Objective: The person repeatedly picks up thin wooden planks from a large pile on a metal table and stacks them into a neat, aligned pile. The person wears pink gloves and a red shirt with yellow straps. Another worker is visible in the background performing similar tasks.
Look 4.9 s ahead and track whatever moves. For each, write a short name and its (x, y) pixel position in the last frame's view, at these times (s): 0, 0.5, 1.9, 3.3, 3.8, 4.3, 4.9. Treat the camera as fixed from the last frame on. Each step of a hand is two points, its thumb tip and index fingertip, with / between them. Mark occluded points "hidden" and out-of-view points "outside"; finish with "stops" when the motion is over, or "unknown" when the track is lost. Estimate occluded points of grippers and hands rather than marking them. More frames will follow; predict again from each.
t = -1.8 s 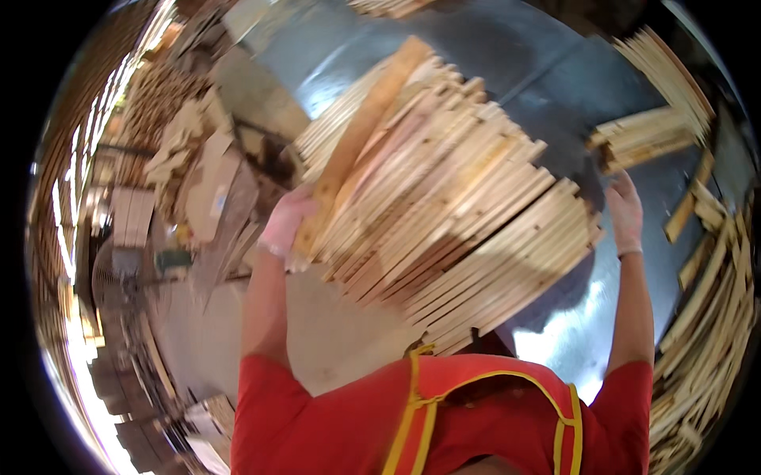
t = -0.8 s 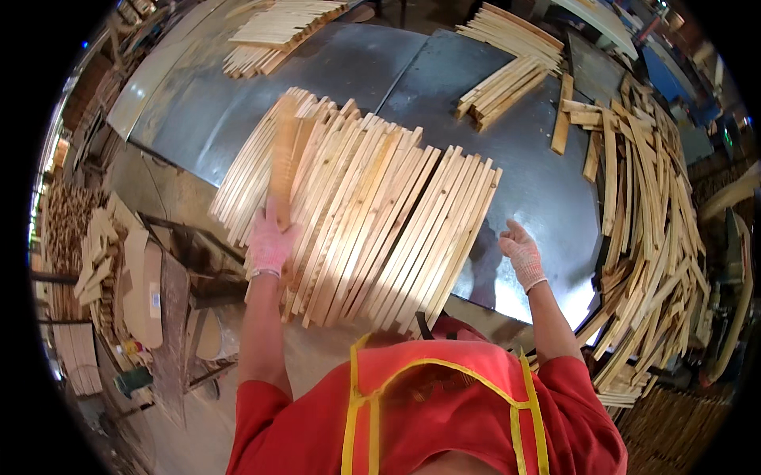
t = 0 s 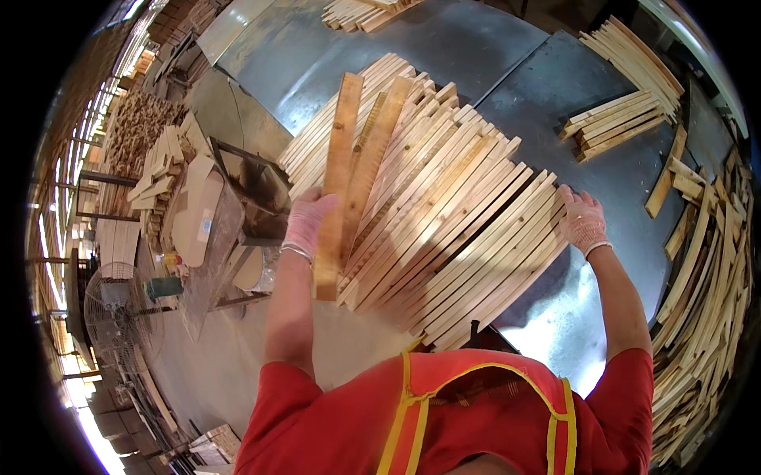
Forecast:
golden-brown wooden plank: (337, 180) (370, 156) (341, 191) (368, 183) stops
brown wooden plank: (369, 166) (392, 163) (346, 197) (378, 209) hidden hidden hidden
tan wooden plank: hidden hidden hidden (659, 349) (654, 350) (610, 314) (533, 264)
left hand: (339, 198)/(338, 193) (372, 220)/(356, 184) (368, 233)/(368, 201) (429, 306)/(441, 283) (507, 354)/(521, 346) (576, 324)/(579, 320) (480, 313)/(494, 284)
right hand: (567, 217)/(565, 189) (568, 211)/(567, 185) (534, 272)/(563, 255) (480, 279)/(510, 277) (666, 321)/(681, 321) (558, 383)/(562, 354) (635, 393)/(645, 399)

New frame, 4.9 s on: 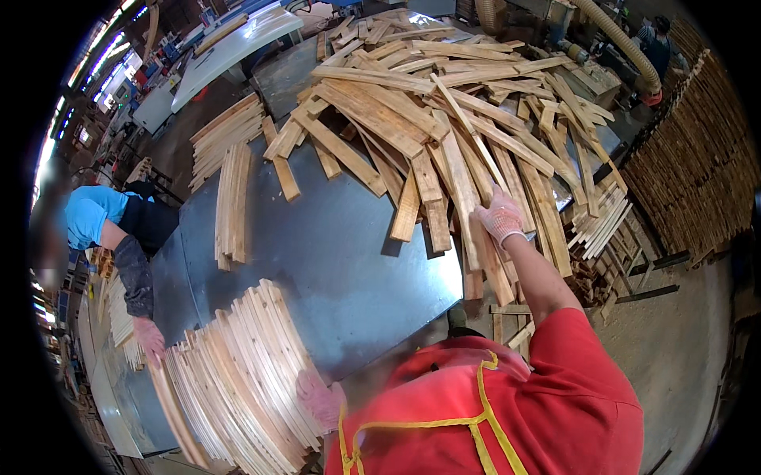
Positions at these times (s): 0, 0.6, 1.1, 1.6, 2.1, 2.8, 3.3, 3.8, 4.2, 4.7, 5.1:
tan wooden plank: (293, 338) (302, 356) (302, 356) hidden hidden hidden hidden hidden hidden hidden hidden
long tan wooden plank: (478, 148) (448, 187) (334, 294) (310, 314) (296, 325) (304, 333) hidden hidden hidden hidden hidden
light wooden plank: hidden (434, 232) (393, 269) (305, 327) (288, 337) (299, 343) hidden hidden hidden hidden hidden
pale wooden plank: hidden hidden (440, 201) (452, 184) (471, 178) (322, 322) (317, 334) hidden hidden hidden hidden
tan wooden plank: hidden hidden hidden hidden (463, 222) (463, 214) (344, 313) (319, 328) (319, 328) hidden hidden
tan wooden plank: hidden hidden hidden hidden hidden hidden hidden (361, 113) (349, 149) (331, 319) (309, 319)
thin wooden plank: hidden hidden hidden hidden hidden hidden hidden hidden (354, 141) (355, 306) (310, 301)
left hand: (334, 386)/(308, 370) (450, 283)/(430, 265) (384, 331)/(369, 311) (335, 375)/(311, 362) (332, 368)/(302, 356) (345, 371)/(319, 359) (354, 374)/(327, 364) (354, 385)/(332, 370) (357, 371)/(333, 355) (351, 347)/(346, 337) (341, 361)/(338, 349)
right hand: (477, 210)/(494, 188) (451, 261)/(458, 233) (445, 254)/(449, 241) (454, 240)/(468, 204) (477, 210)/(488, 180) (461, 234)/(472, 207) (351, 336)/(355, 315) (378, 161)/(369, 130) (397, 206)/(392, 162) (393, 357)/(390, 337) (372, 295)/(370, 286)

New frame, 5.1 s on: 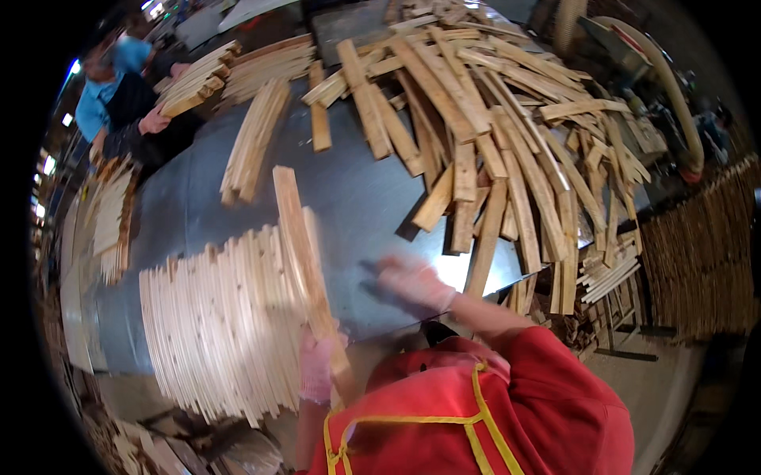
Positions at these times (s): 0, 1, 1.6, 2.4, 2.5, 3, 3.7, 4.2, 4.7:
pair of wooden planks: hidden (389, 227) (325, 310) (325, 310) (325, 310) hidden hidden hidden hidden
bunch of wooden planks: hidden (440, 84) (415, 130) (431, 190) (414, 253) (348, 306) (325, 293) stops
reddish-tan wooden plank: hidden hidden hidden hidden hidden hidden (293, 310) (307, 385) (249, 363)
left hand: (330, 334)/(330, 319) (389, 320)/(368, 298) (398, 335)/(386, 321) (404, 322)/(405, 300) (395, 317)/(403, 302) (369, 408)/(352, 399) (338, 398)/(312, 382) (311, 384)/(297, 369) (311, 362)/(279, 350)
right hand: (384, 276)/(383, 265) (406, 309)/(413, 270) (415, 159)/(421, 140) (445, 227)/(415, 221) (415, 285)/(401, 274) (344, 332)/(352, 307) (280, 286)/(283, 284) (358, 366)/(327, 359) (334, 322)/(330, 302)

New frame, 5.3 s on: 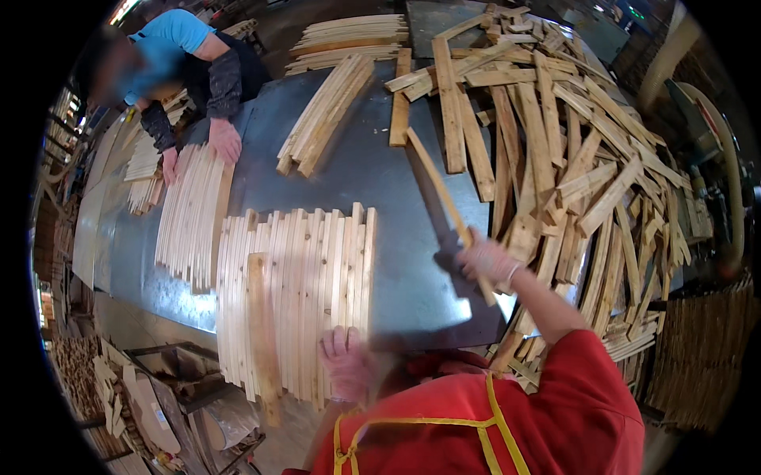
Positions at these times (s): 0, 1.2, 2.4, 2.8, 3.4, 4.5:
yellowish wooden plank: (452, 214) (394, 301) hidden hidden hidden hidden
tan wooden plank: hidden (452, 259) (378, 308) hidden hidden hidden
knotty wooden plank: hidden hidden (468, 311) (369, 302) hidden hidden
long tan wooden plank: hidden hidden (540, 198) (506, 161) (375, 302) hidden
thin wooden plank: hidden hidden hidden hidden (517, 233) (395, 281)
left hand: (369, 353)/(354, 331) (433, 358)/(432, 336) (415, 388)/(418, 369) (417, 386)/(411, 363) (433, 370)/(427, 346) (387, 355)/(368, 334)
right hand: (459, 256)/(469, 234) (475, 357)/(451, 336) (448, 382)/(438, 368) (499, 260)/(496, 235) (509, 254)/(524, 218) (396, 315)/(397, 294)

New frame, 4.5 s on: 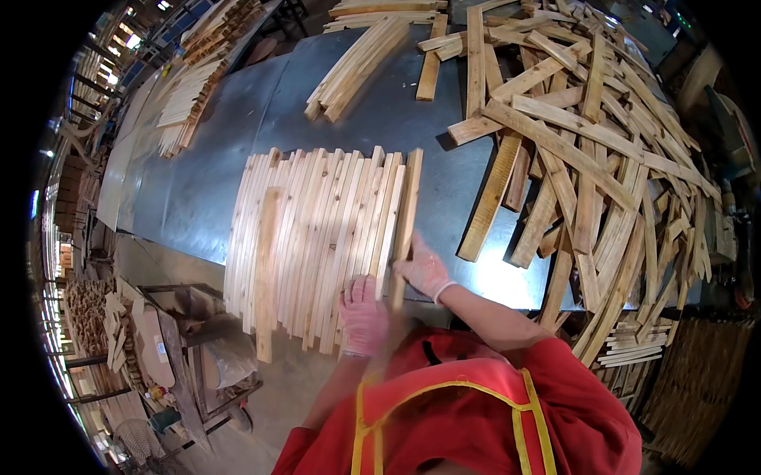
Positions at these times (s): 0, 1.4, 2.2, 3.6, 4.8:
row of aligned wooden planks: (315, 243) (315, 243) (315, 243) (315, 243) (297, 250)
tan wooden plank: hidden (292, 236) (285, 218) hidden hidden
golden-brown wooden plank: hidden hidden (346, 217) (401, 212) (191, 234)
left hand: (386, 303)/(370, 278) (321, 298)/(306, 278) (334, 214)/(332, 210) (411, 276)/(402, 256) (261, 297)/(243, 285)
right hand: (400, 262)/(406, 242) (415, 219)/(413, 212) (381, 285)/(393, 255) (397, 243)/(395, 228) (385, 283)/(395, 256)

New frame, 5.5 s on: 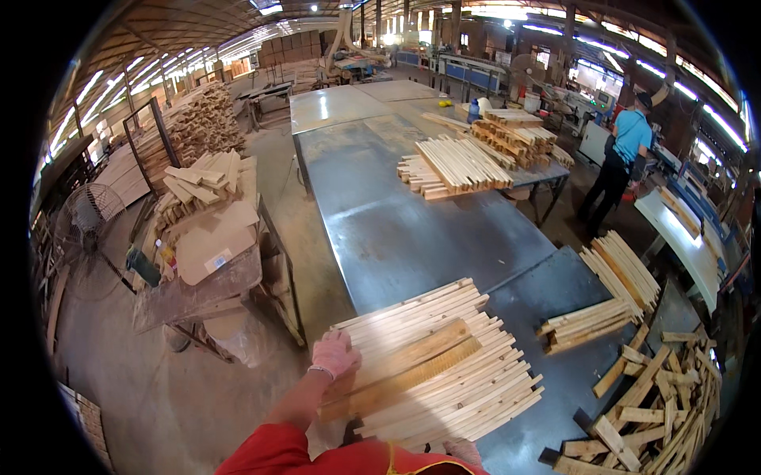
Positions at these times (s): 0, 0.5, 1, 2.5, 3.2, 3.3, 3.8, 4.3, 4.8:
row of aligned wooden planks: (434, 362) (394, 281) (396, 274) (395, 283) stops
pinkish wooden plank: hidden hidden hidden hidden (443, 312) (432, 312) (415, 298) (396, 268) (461, 321)
tan wooden plank: hidden hidden hidden (590, 452) (600, 471) (601, 467) (580, 430) (417, 307) hidden
left hand: (358, 353)/(346, 338) (329, 322)/(325, 322) (354, 352)/(354, 346) (373, 304)/(389, 299) (399, 360)/(419, 344) (394, 355)/(413, 340) (393, 315)/(397, 296) (375, 292)/(384, 270) (429, 344)/(450, 319)
right hand: (442, 440)/(457, 437) (423, 341)/(430, 347) (420, 334)/(430, 337) (408, 360)/(425, 348) outside outside (530, 448)/(533, 443) (378, 366)/(398, 364) (423, 412)/(433, 397)

